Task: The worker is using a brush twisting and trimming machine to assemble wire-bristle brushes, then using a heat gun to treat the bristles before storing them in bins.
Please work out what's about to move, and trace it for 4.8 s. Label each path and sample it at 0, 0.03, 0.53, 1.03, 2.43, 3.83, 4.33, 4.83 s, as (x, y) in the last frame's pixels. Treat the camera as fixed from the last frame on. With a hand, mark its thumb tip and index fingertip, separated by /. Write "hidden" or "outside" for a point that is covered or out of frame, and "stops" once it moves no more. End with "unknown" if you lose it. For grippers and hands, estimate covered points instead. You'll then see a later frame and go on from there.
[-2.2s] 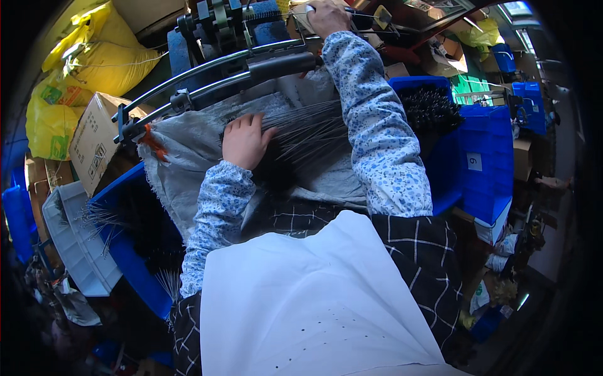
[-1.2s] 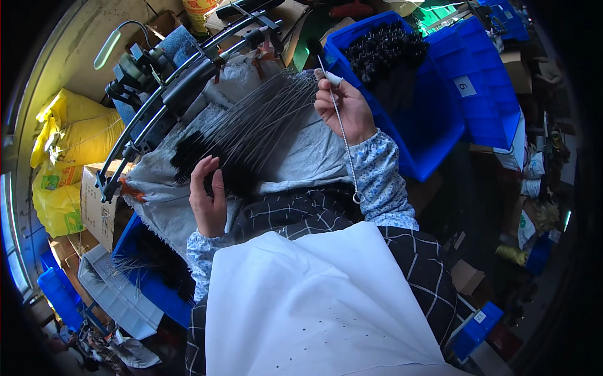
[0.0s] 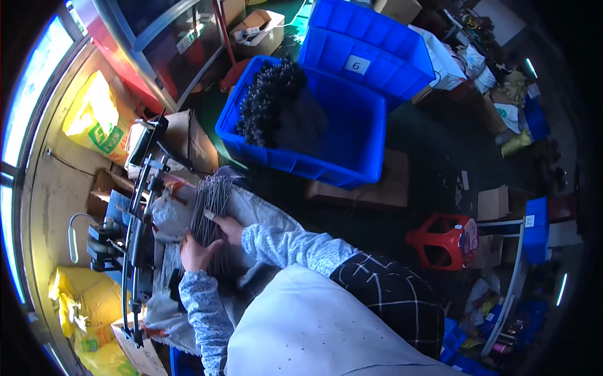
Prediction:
bundle of black-bristled wire brushes: (207, 235) (207, 233) (255, 225) (260, 226) (372, 106) (301, 85) (300, 88) (305, 93)
left hand: (219, 244)/(184, 229) (222, 244)/(187, 229) (264, 238)/(244, 221) (269, 231)/(255, 210) (321, 105)/(320, 92) (309, 112)/(303, 103) (319, 114)/(316, 112) (265, 183)/(261, 166)
right hand: (208, 212)/(205, 215) (208, 212)/(204, 216) (250, 231)/(251, 214) (278, 211)/(264, 202) (350, 139)/(356, 136) (319, 115)/(325, 98) (314, 108)/(322, 93) (318, 129)/(327, 115)

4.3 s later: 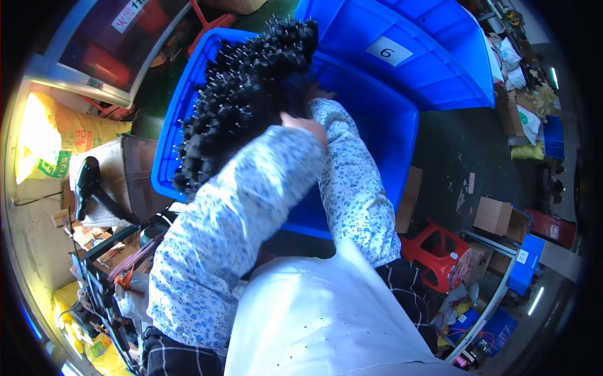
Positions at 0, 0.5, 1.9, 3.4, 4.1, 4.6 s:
white woven sack: (134, 301) (134, 301) (178, 343) (143, 323) (185, 335) (184, 327)
left hand: (312, 138)/(309, 128) (215, 333)/(205, 314) (235, 359)/(232, 361) (235, 363)/(234, 363) (240, 373)/outside (207, 372)/(199, 358)
right hand: (308, 99)/(322, 76) (311, 136)/(326, 115) (222, 375)/outside outside outside outside

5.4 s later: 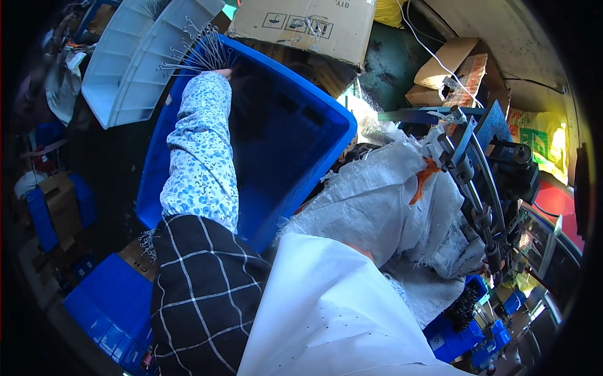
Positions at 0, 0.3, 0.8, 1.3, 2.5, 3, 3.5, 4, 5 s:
bundle of black-bristled wire brushes: (219, 64) (204, 61) (208, 80) (240, 165) outside outside (365, 359) (392, 353) (374, 326)
left hand: (210, 72)/(229, 87) (199, 74)/(213, 89) (205, 75)/(217, 87) (224, 137)/(232, 136) (295, 293)/(293, 259) (353, 314)/(360, 267) (376, 277)/(378, 246) (393, 307)/(392, 271) (371, 266)/(376, 229)
right hand: (337, 264)/(336, 248) (340, 262)/(337, 248) (336, 262)/(336, 241) (311, 173)/(313, 156) (321, 294)/(360, 261) (342, 297)/(379, 271) (347, 254)/(383, 226) (393, 288)/(390, 242) (385, 273)/(393, 236)

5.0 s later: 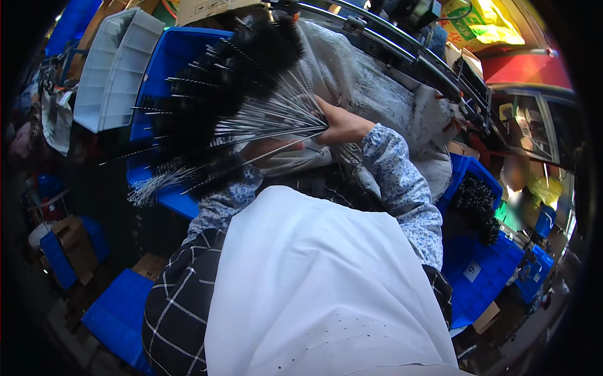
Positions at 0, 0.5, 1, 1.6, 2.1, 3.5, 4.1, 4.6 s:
bundle of black-bristled wire brushes: (240, 113) (207, 99) (183, 105) (209, 112) (143, 66) (261, 115) (274, 124) (272, 126)
black hair dryer: hidden hidden hidden (468, 84) (531, 198) (476, 175) (452, 196) (460, 184)
left hand: (293, 132)/(283, 99) (235, 132)/(247, 112) (219, 121)/(229, 113) (238, 148)/(246, 147) (189, 107)/(187, 102) (211, 151)/(203, 126) (208, 148)/(232, 118) (210, 148)/(235, 120)
right hand: (315, 138)/(300, 97) (248, 163)/(268, 107) (398, 134)/(417, 118) (456, 97)/(462, 108) (512, 193)/(510, 197) (441, 200)/(463, 191) (437, 214)/(453, 205) (433, 213)/(451, 200)

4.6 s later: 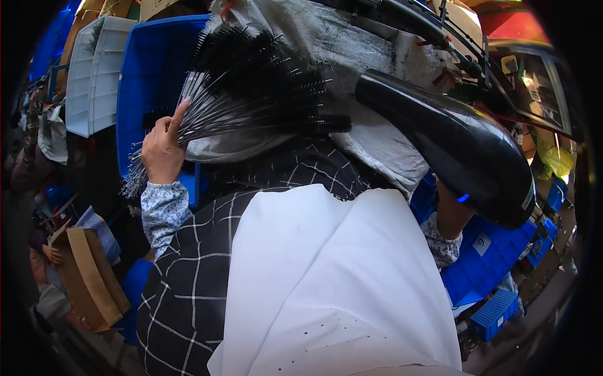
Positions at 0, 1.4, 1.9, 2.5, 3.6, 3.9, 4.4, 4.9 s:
bundle of black-bristled wire brushes: (231, 99) (231, 104) (230, 99) (247, 93) (228, 82) (219, 78) (215, 78) (224, 70)
black hair dryer: (462, 146) (448, 140) (479, 104) (443, 130) (458, 162) (447, 141) (426, 143) (415, 136)
left hand: (174, 132)/(186, 99) (174, 119)/(189, 102) (181, 116)/(197, 102) (198, 138)/(206, 107) (205, 131)/(197, 116) (201, 130)/(191, 119) (196, 125)/(186, 114) (205, 117)/(181, 102)
right hand: (430, 180)/(452, 165) (434, 162)/(458, 142) (460, 144)/(466, 136) (429, 160)/(439, 150) (428, 191)/(442, 181) (416, 174)/(426, 161) (409, 179)/(426, 161) (397, 173)/(415, 155)

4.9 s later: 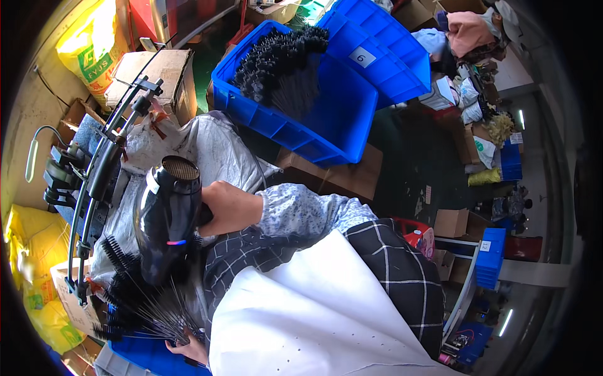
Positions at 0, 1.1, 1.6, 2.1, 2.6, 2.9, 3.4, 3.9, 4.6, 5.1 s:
bundle of black-bristled wire brushes: (151, 305) (170, 296) (167, 333) outside outside outside outside outside (152, 365) (150, 362)
black hair dryer: (168, 216) (198, 168) (170, 142) (120, 166) (144, 176) (134, 176) (111, 165) (102, 171) (115, 167) (123, 154)
left hand: (183, 329)/(170, 340) (204, 320)/(190, 322) (207, 354)/(198, 349) outside/(216, 369) outside outside outside outside/(195, 373) (203, 373)/(192, 356) (197, 363)/(181, 364)
right hand: (200, 233)/(188, 211) (227, 189)/(219, 177) (203, 163)/(198, 158) (162, 176)/(158, 177) (165, 178)/(156, 175) (159, 187)/(156, 184) (154, 175)/(149, 170) (152, 180)/(147, 177) (155, 178)/(144, 175) (162, 168)/(157, 166)

